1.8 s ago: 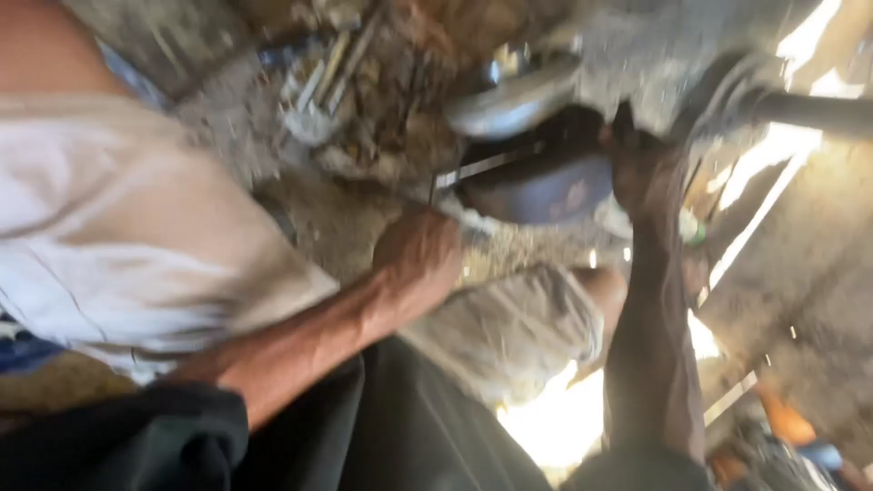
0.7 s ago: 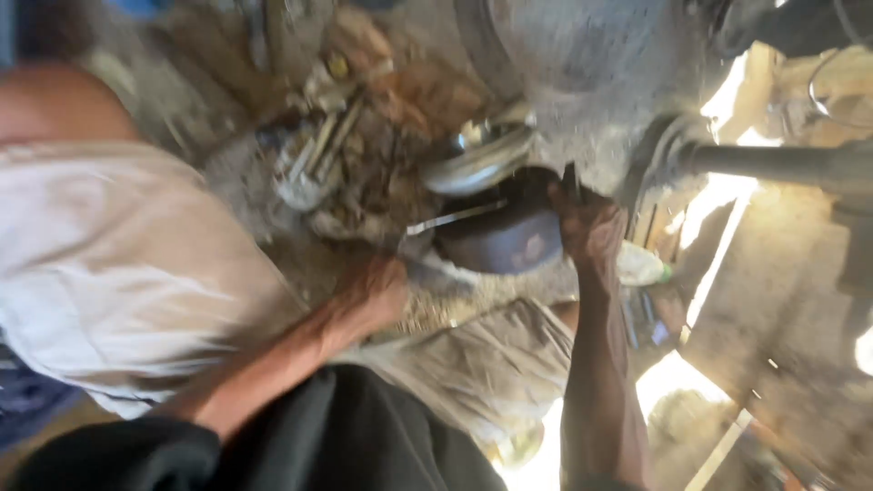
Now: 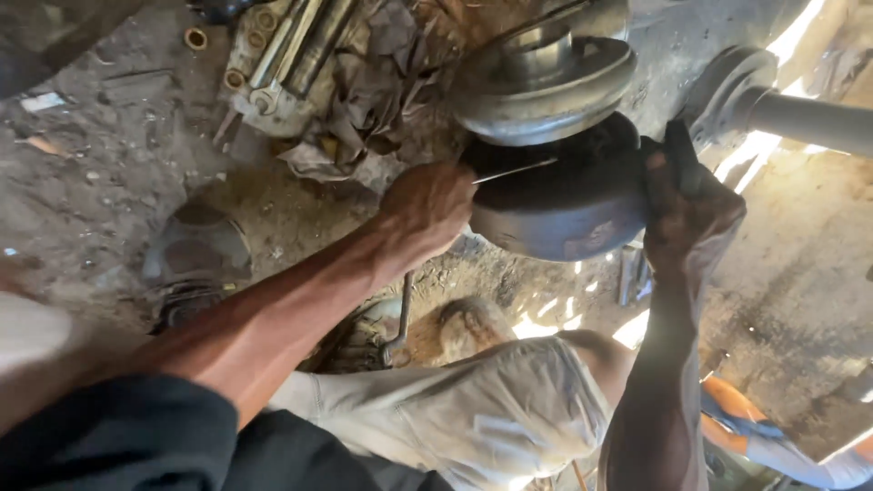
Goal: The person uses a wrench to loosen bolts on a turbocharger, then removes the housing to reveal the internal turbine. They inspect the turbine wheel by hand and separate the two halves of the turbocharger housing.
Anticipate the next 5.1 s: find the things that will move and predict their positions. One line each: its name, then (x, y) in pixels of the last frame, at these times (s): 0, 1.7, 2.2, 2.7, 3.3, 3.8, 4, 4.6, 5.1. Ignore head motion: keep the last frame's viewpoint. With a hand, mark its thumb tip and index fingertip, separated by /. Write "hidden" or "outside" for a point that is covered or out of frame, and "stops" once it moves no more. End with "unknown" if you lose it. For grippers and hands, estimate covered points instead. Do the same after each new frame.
turbocharger with silver and dark housings: (552, 136) (583, 176) (605, 198) (626, 195) (586, 176) (572, 182) (572, 180) (574, 181) (596, 179)
small silver combination wrench: (502, 173) (526, 213) (508, 217) (502, 207) (507, 209) (490, 199) (500, 195) (479, 196) (473, 192)
long offset ring wrench: (405, 303) (484, 360) (413, 338) (402, 332) (416, 324) (426, 329) (429, 314) (392, 303) (389, 303)
left hand: (455, 190)/(454, 210) (501, 259)/(477, 268) (447, 263)/(451, 272) (463, 267)/(455, 265) (494, 251)/(463, 246) (476, 208)/(457, 231) (485, 210)/(466, 221) (453, 210)/(433, 225) (435, 199)/(431, 220)
right hand: (659, 152)/(679, 121) (672, 201)/(653, 232) (676, 212)/(652, 230) (684, 214)/(658, 240) (645, 195)/(635, 239) (660, 205)/(648, 241) (663, 207)/(651, 239) (673, 207)/(660, 240) (676, 213)/(652, 242)

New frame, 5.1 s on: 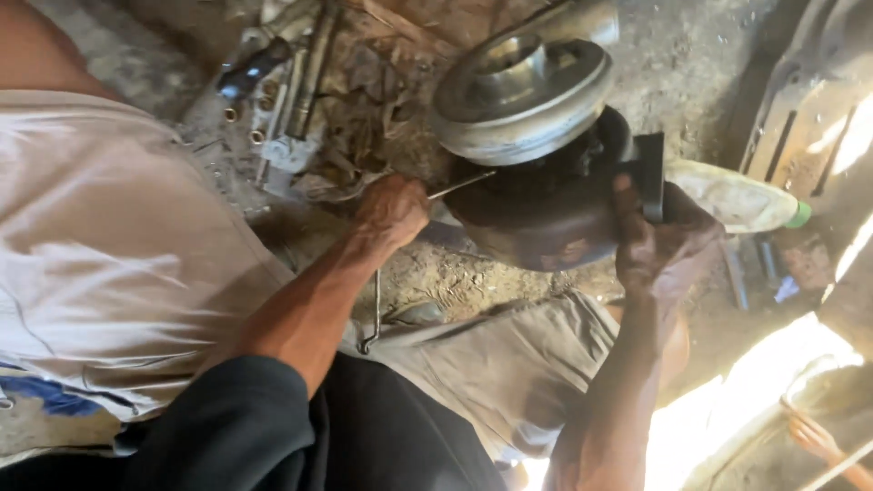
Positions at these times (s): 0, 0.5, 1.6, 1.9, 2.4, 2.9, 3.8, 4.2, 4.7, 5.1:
turbocharger with silver and dark housings: (532, 153) (550, 131) (539, 109) (539, 112) (536, 117) (522, 118) (523, 123) (525, 129) (544, 143) (551, 147)
small silver combination wrench: (453, 188) (454, 181) (454, 150) (457, 155) (459, 161) (456, 168) (456, 166) (468, 159) (479, 173) (488, 174)
long offset ring wrench: (377, 297) (361, 267) (357, 248) (359, 274) hidden hidden (390, 136) stops
left hand: (415, 200)/(413, 220) (430, 184)/(423, 193) (408, 166)/(435, 161) (425, 180)/(428, 183) (429, 190)/(424, 194) (429, 196)/(425, 186) (422, 178)/(411, 188) (450, 172)/(446, 178) (453, 184)/(457, 175) (463, 200)/(457, 188)
right hand: (626, 175)/(627, 214) (663, 154)/(659, 196) (658, 73)/(676, 72) (666, 80)/(676, 91) (653, 80)/(674, 136) (640, 88)/(646, 143) (636, 87)/(653, 153) (636, 93)/(652, 159) (674, 131)/(682, 181) (685, 140)/(686, 188)

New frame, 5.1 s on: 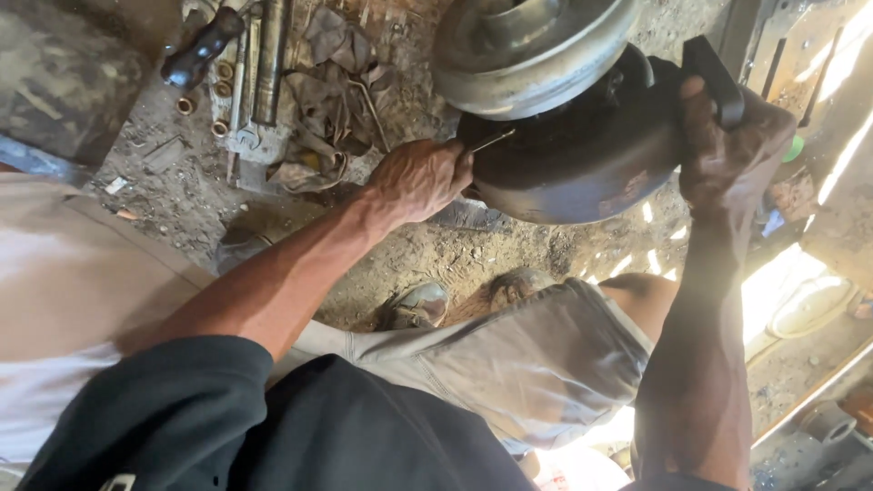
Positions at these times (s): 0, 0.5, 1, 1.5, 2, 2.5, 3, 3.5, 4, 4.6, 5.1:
turbocharger with silver and dark housings: (552, 106) (563, 98) (572, 110) (550, 111) (553, 113) (568, 116) (586, 91) (606, 68) (582, 89) (570, 101) (573, 99)
small silver combination wrench: (484, 145) (474, 155) (460, 161) (462, 136) (484, 150) (527, 135) (444, 143) (520, 122) (503, 136) (487, 146) (459, 135)
left hand: (461, 175)/(453, 163) (454, 160)/(444, 180) (444, 145)/(436, 159) (431, 151)/(438, 164) (452, 171)/(448, 200) (504, 129)/(504, 130) (431, 153)/(425, 154) (490, 132)/(513, 129) (468, 155)/(485, 107) (448, 159)/(457, 150) (418, 152)/(425, 174)
right hand: (701, 82)/(700, 136) (698, 97)/(702, 151) (716, 88)/(713, 137) (706, 86)/(698, 124) (696, 94)/(690, 136) (710, 81)/(702, 119) (740, 46)/(726, 36) (763, 33)/(767, 89) (735, 75)/(716, 82) (720, 86)/(701, 121) (728, 90)/(720, 75)

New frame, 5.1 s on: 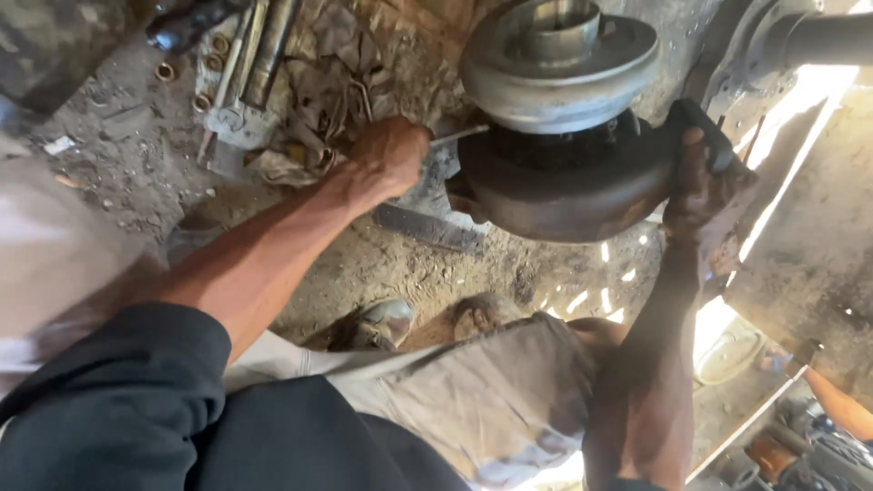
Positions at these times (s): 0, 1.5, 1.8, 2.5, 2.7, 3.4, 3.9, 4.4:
turbocharger with silver and dark housings: (562, 120) (572, 117) (565, 111) (571, 113) (588, 111) (571, 122) (585, 111) (567, 82)
small silver combination wrench: (453, 136) (469, 111) (482, 126) (495, 131) (496, 138) (479, 141) (473, 137) (476, 97)
left hand: (409, 147)/(413, 170) (424, 130)/(448, 131) (458, 132)/(455, 149) (481, 154)/(471, 188) (474, 157)/(465, 184) (436, 148)/(450, 151) (433, 146)/(455, 142) (433, 134)/(447, 129)
right hand: (698, 130)/(691, 117) (711, 126)/(692, 107) (705, 126)/(696, 112) (712, 122)/(689, 157) (717, 118)/(688, 152) (708, 117)/(708, 168) (718, 110)/(700, 145) (720, 54)/(708, 45)

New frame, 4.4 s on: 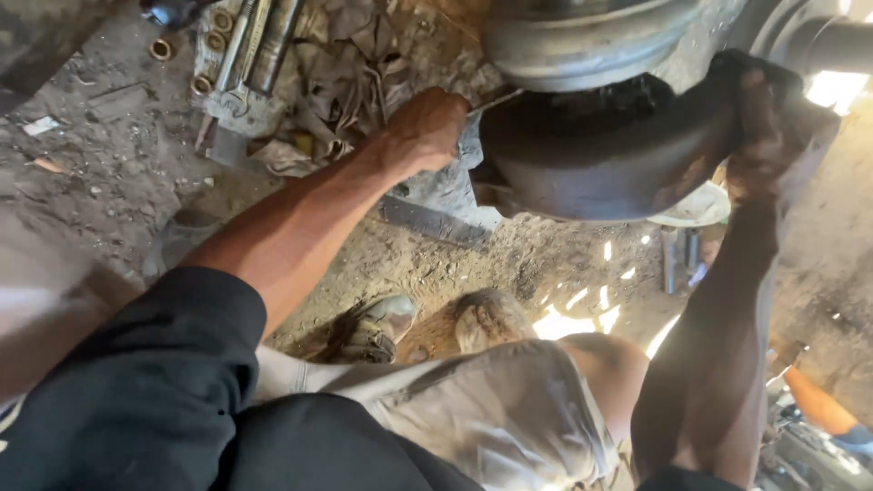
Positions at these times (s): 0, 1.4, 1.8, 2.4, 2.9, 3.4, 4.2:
turbocharger with silver and dark housings: (589, 93) (587, 115) (599, 126) (587, 137) (585, 136) (590, 132) (593, 130)
small silver combination wrench: (491, 102) (503, 109) (500, 113) (495, 120) (492, 125) hidden hidden
left hand: (445, 139)/(459, 134) (490, 113)/(484, 117) (466, 138)/(478, 143) (454, 142)/(448, 142) (467, 139)/(498, 112) (482, 163)/(491, 168) (473, 138)/(468, 158)
right hand: (756, 75)/(740, 63) (739, 114)/(735, 139) (743, 142)/(737, 190) (738, 153)/(727, 174) (739, 135)/(728, 135) (737, 129)/(728, 171) (733, 150)/(709, 181)

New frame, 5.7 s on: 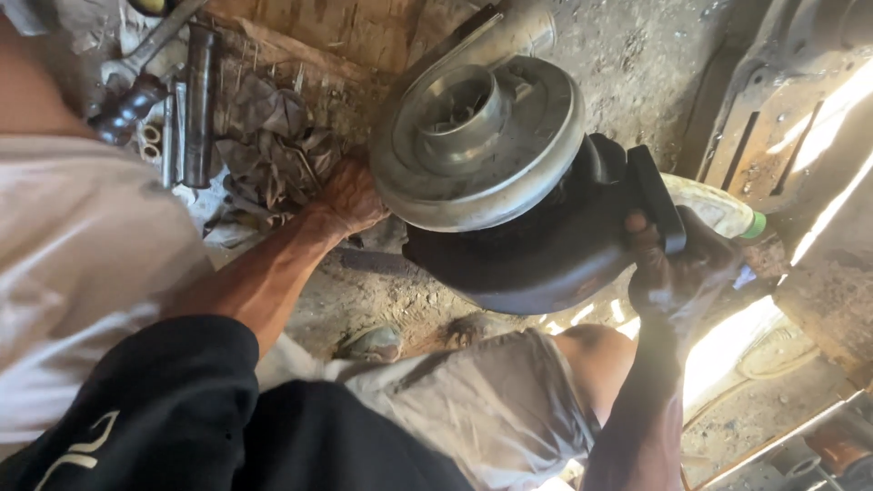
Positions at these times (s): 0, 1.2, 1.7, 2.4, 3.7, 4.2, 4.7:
turbocharger with silver and dark housings: (502, 184) (505, 181) (496, 191) (487, 208) (474, 206) (473, 208) (476, 198)
small silver combination wrench: hidden (430, 191) (419, 198) (404, 207) (412, 235) (417, 221) (412, 216)
left hand: (392, 172)/(388, 189) (386, 210)/(384, 228) (388, 207)/(385, 224) (385, 219)/(386, 216) (379, 243)/(374, 272) (390, 228)/(382, 251) (384, 224)/(375, 236)
right hand: (644, 216)/(643, 253) (653, 187)/(666, 228) (639, 208)/(643, 243) (614, 221)/(630, 267) (602, 220)/(614, 238) (605, 225)/(612, 249) (606, 207)/(616, 247)

